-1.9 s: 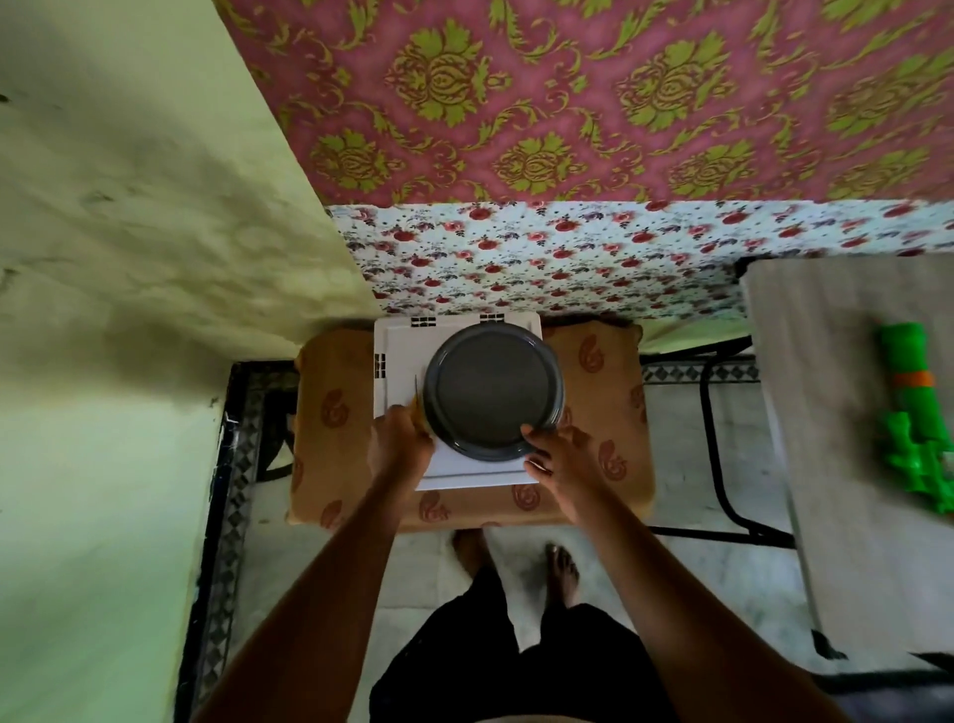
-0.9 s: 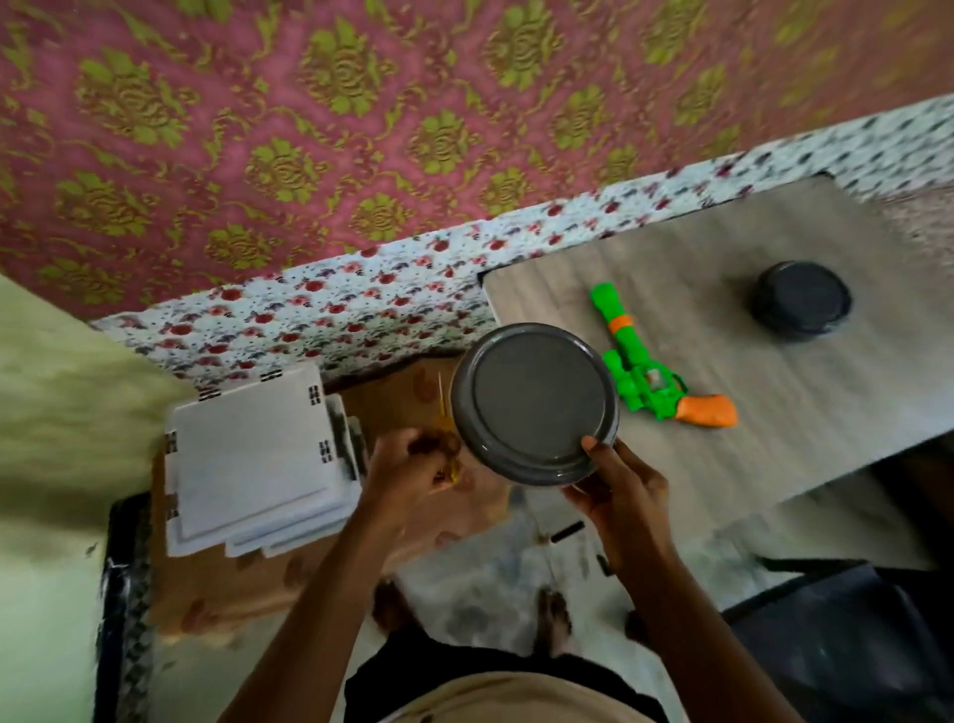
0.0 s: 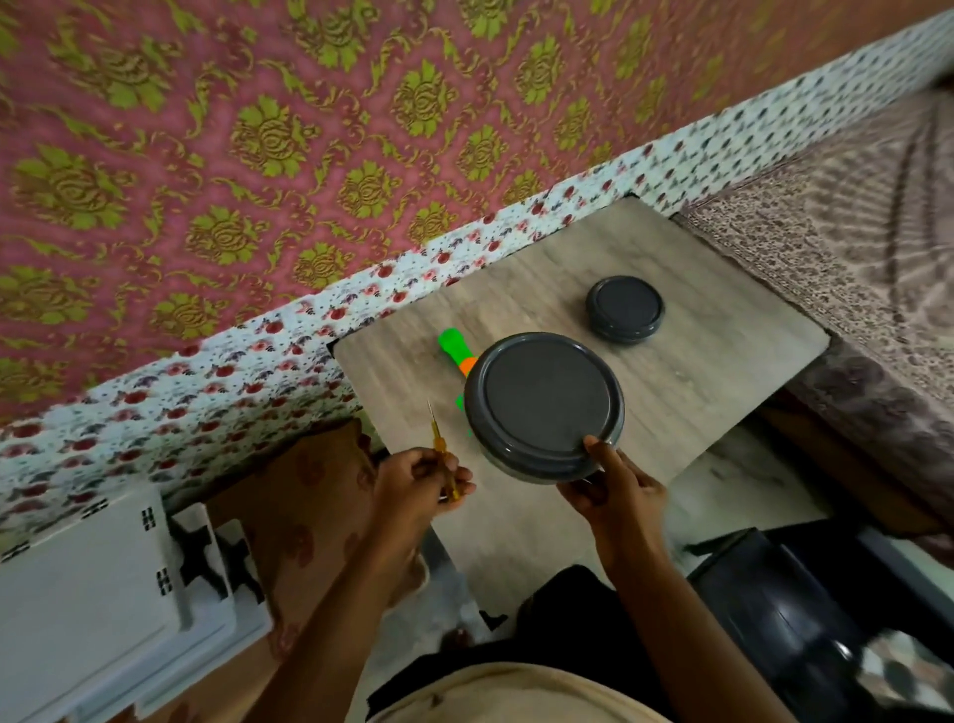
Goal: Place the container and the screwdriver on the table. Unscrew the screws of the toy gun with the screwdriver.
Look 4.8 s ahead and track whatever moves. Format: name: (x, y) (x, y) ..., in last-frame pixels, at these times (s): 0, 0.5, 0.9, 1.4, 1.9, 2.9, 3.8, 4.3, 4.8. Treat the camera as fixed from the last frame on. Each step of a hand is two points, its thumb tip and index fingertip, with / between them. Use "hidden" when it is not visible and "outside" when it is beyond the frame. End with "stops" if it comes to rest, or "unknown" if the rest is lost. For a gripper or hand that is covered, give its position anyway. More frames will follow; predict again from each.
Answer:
large dark grey lidded container: (544, 402) (585, 321) (619, 278) (687, 250) (691, 259) (680, 267) stops
yellow screwdriver: (440, 444) (524, 366) (572, 329) (581, 337) (573, 366) (593, 358) (599, 381) (623, 393) (613, 389)
left hand: (445, 470)/(453, 469) (530, 375)/(538, 374) (578, 341)/(587, 335) (596, 357)/(597, 354) (587, 374)/(581, 384) (604, 362)/(605, 368) (605, 388)/(607, 388) (629, 397)/(630, 400) (616, 425)/(615, 429)
right hand: (590, 443)/(588, 438) (632, 336)/(628, 332) (667, 286)/(661, 291) (724, 259)/(723, 266) (721, 268)/(720, 268) (703, 337)/(696, 332) (627, 378)/(619, 374) (633, 385)/(621, 381) (627, 386)/(624, 379)

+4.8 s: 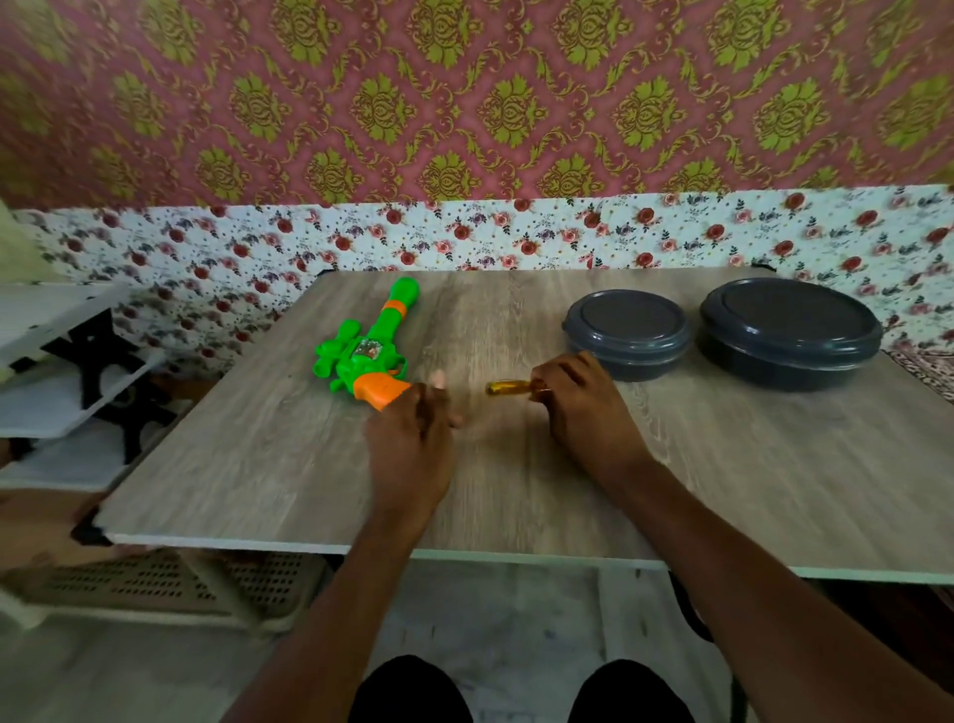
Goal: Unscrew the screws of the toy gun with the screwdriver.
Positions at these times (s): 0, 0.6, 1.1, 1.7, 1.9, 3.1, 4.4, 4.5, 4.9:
yellow screwdriver: (514, 388) (437, 336) (470, 323) (452, 343) (443, 343) (422, 352) stops
green and orange toy gun: (371, 349) (373, 348) (397, 346) stops
orange battery cover: (386, 391) (419, 404) (438, 418) stops
left hand: (435, 383)/(452, 411) (400, 359)/(318, 373) (424, 369)/(387, 353) (422, 372)/(412, 363) (418, 372)/(411, 361) (420, 370)/(413, 357) stops
right hand: (544, 400)/(538, 381) (437, 357)/(438, 345) (455, 340)/(485, 303) (443, 356)/(464, 294) (435, 359)/(453, 295) (415, 335)/(415, 302) stops

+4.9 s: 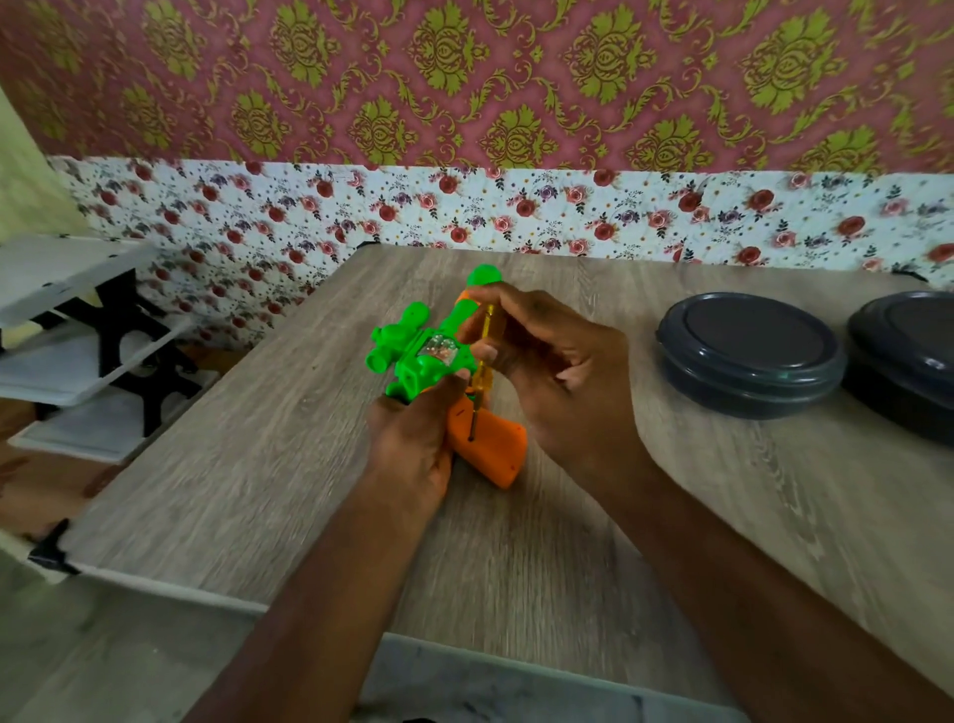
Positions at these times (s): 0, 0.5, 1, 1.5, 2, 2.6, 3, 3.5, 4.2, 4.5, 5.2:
right hand: (482, 344)/(482, 291) (496, 341)/(485, 288) (479, 340)/(476, 299) (490, 336)/(487, 299) (502, 336)/(489, 291) (492, 334)/(485, 296) (505, 334)/(496, 286) (487, 344)/(488, 296) (483, 348)/(484, 292) stops

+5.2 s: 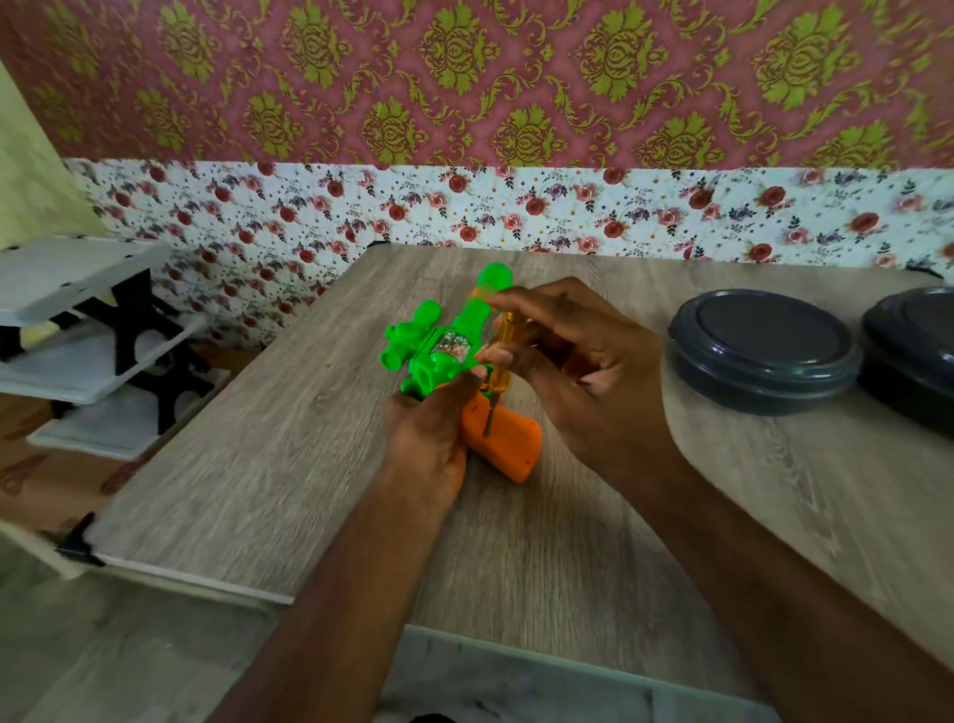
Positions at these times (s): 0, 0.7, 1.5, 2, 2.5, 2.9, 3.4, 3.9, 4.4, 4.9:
right hand: (496, 346)/(499, 294) (506, 341)/(506, 289) (503, 340)/(505, 290) (513, 330)/(521, 287) (513, 331)/(520, 291) (514, 329)/(522, 289) (507, 336)/(506, 293) (519, 337)/(506, 307) (521, 335)/(509, 302) (516, 332)/(506, 293)

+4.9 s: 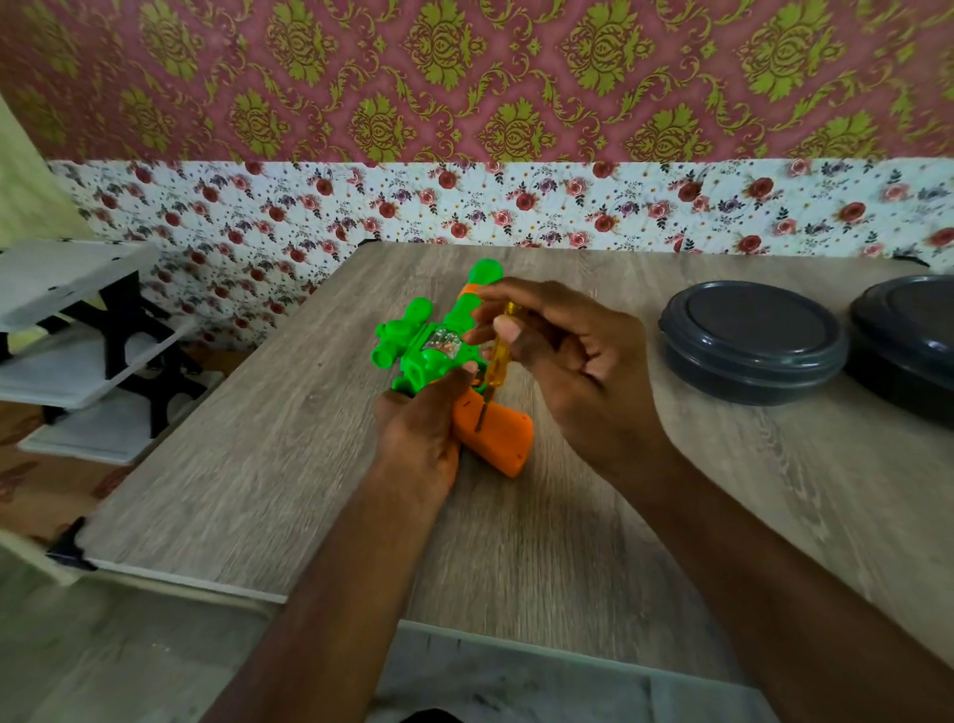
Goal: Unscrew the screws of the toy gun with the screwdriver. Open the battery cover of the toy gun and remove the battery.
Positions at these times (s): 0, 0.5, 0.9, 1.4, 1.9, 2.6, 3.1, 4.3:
yellow screwdriver: (498, 361) (494, 358) (490, 360) (523, 323) (519, 344) (515, 366) stops
green and orange toy gun: (443, 343) (444, 344) (440, 344) (444, 344) (429, 346) (425, 338) (548, 336) (503, 280)
orange battery cover: (499, 437) (501, 436) (503, 436) (501, 431) (487, 421) (482, 419) hidden hidden
left hand: (472, 373)/(459, 347) (472, 375)/(465, 351) (477, 374)/(468, 355) (474, 375)/(460, 357) (448, 372)/(438, 361) (443, 357)/(447, 337) (611, 380)/(536, 316) (531, 300)/(479, 269)
right hand: (504, 326)/(494, 288) (503, 328)/(496, 284) (500, 336)/(493, 282) (542, 320)/(528, 283) (539, 398)/(506, 387) (512, 387)/(501, 378) (536, 437)/(511, 423) (553, 454)/(542, 420)

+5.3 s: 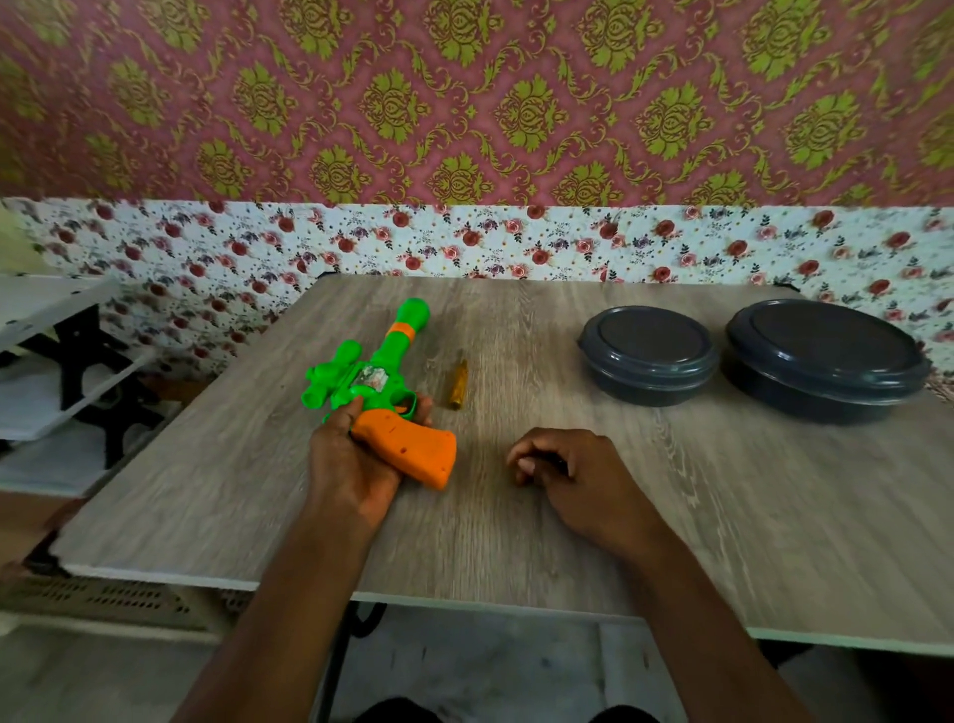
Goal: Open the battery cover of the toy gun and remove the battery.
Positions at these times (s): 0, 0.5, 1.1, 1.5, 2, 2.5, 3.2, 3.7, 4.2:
orange battery cover: (413, 446) (413, 443) (416, 443) (418, 444) (401, 440) (396, 450) (569, 484) (571, 475) (569, 460)
left hand: (371, 396)/(391, 382) (371, 392)/(390, 382) (374, 395)/(390, 386) (377, 398)/(385, 387) (378, 412)/(387, 399) (391, 412)/(396, 399) stops
right hand: (527, 458)/(506, 465) (541, 478)/(509, 461) (537, 471)/(519, 450) (460, 462)/(467, 422) (418, 470)/(407, 422) (425, 484)/(408, 459) (578, 490)/(549, 443) (594, 481)/(568, 459) (591, 468)/(578, 451)

